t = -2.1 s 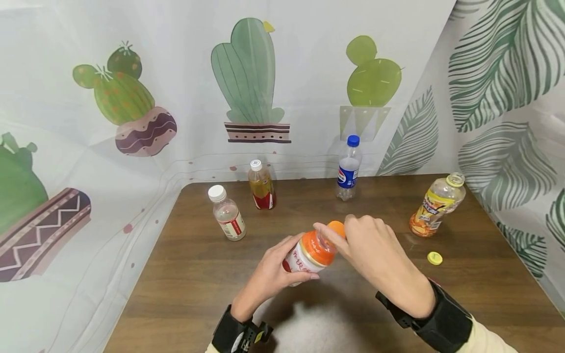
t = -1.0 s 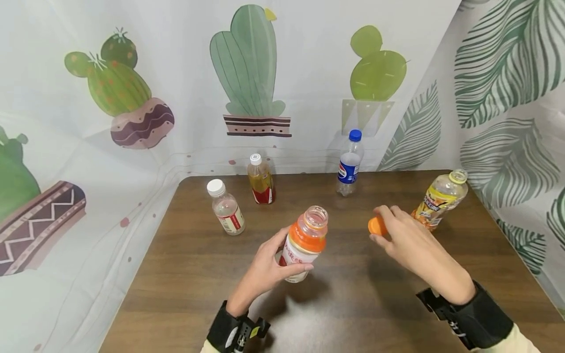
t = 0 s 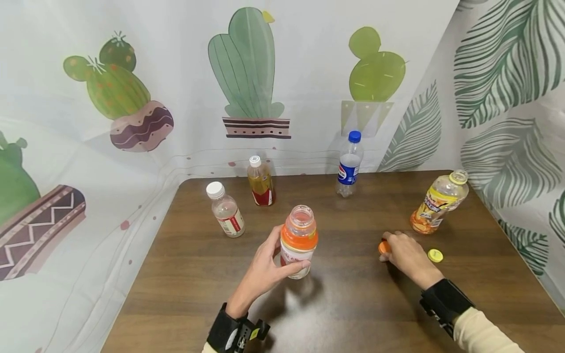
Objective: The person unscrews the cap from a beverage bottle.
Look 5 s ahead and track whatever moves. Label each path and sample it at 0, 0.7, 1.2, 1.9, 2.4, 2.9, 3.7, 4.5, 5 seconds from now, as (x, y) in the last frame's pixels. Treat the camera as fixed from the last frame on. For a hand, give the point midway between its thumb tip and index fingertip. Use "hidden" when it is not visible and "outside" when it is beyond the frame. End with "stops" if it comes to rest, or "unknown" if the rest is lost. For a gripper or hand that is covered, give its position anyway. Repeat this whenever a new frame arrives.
bottle with orange and white label: (298, 242) (309, 245) (313, 245) (366, 192) (379, 192) (383, 194) (376, 188) stops
right hand: (378, 249) (309, 239) (312, 238) (368, 186) (381, 186) (384, 189) (373, 159) (349, 144) (339, 145)

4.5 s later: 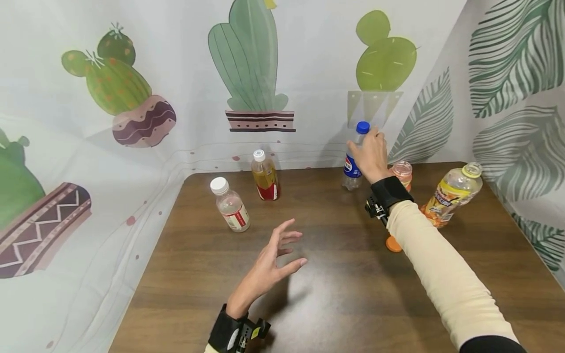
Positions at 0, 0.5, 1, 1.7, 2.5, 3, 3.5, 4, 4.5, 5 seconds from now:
clear Pepsi bottle: (355, 160) (348, 157) (331, 182) (305, 235) (302, 237) (306, 240) (306, 248) (306, 239) stops
blue bottle cap: (363, 127) (354, 127) (336, 152) (315, 198) (322, 202) (324, 205) (322, 209) (320, 204) stops
left hand: (296, 240) (294, 238) (293, 231) (304, 236) (302, 237) (305, 244) (307, 254) (306, 245) (305, 241) (304, 240)
right hand: (356, 137) (345, 138) (325, 164) (306, 215) (316, 206) (316, 208) (312, 215) (320, 196) (316, 205) (314, 205)

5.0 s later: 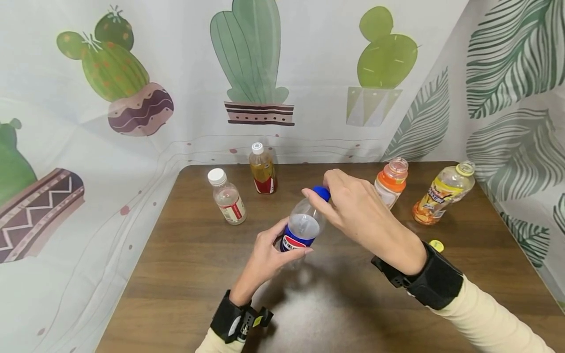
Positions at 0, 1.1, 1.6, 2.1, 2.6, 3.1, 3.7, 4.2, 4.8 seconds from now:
right hand: (315, 198) (312, 180) (314, 199) (311, 200) (310, 205) (310, 206) (321, 206) (319, 206) (315, 212)

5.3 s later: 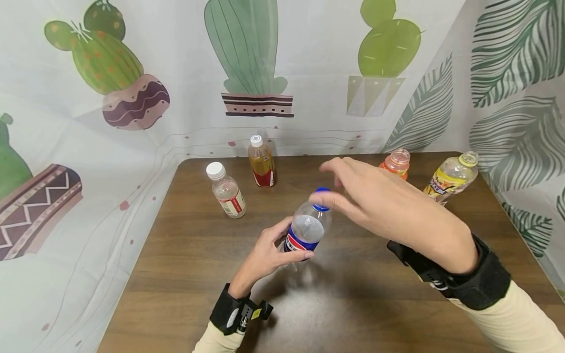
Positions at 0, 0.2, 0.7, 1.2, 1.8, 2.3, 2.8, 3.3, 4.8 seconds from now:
clear Pepsi bottle: (306, 230) (307, 232) (306, 232) (306, 230) (300, 227) (300, 226) (299, 225) (295, 224) (333, 168)
blue bottle cap: (323, 196) (325, 197) (325, 199) (323, 197) (342, 197) (341, 221) (340, 226) stops
left hand: (305, 235) (305, 235) (305, 236) (305, 236) (300, 234) (299, 233) (298, 232) (296, 231) (294, 224)
right hand: (314, 193) (321, 200) (318, 203) (315, 201) (334, 198) (335, 221) (334, 224) (334, 217) (335, 160)

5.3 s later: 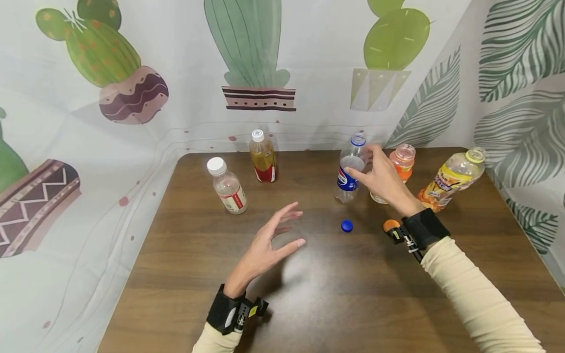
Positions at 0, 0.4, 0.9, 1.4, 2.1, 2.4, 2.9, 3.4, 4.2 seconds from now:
tea bottle with gold and red label: (263, 157) (263, 157) (263, 157) (263, 157) (262, 162) (269, 159) (288, 188) (283, 225) (285, 230)
left hand: (296, 221) (296, 222) (290, 222) (271, 226) (262, 227) (258, 222) (262, 210) (282, 221) (287, 225)
right hand: (352, 160) (352, 161) (358, 160) (283, 146) (256, 149) (264, 148) (280, 179) (281, 208) (288, 204)

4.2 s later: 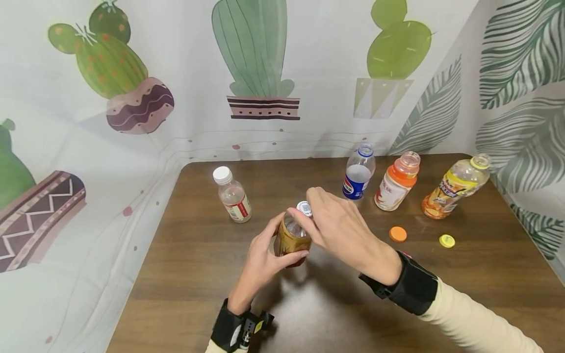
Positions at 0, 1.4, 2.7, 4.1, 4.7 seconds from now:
tea bottle with gold and red label: (293, 237) (303, 245) (303, 254) (296, 243) (300, 258)
left hand: (294, 233) (303, 237) (304, 244) (298, 235) (302, 250)
right hand: (297, 211) (313, 213) (309, 219) (306, 215) (307, 226)

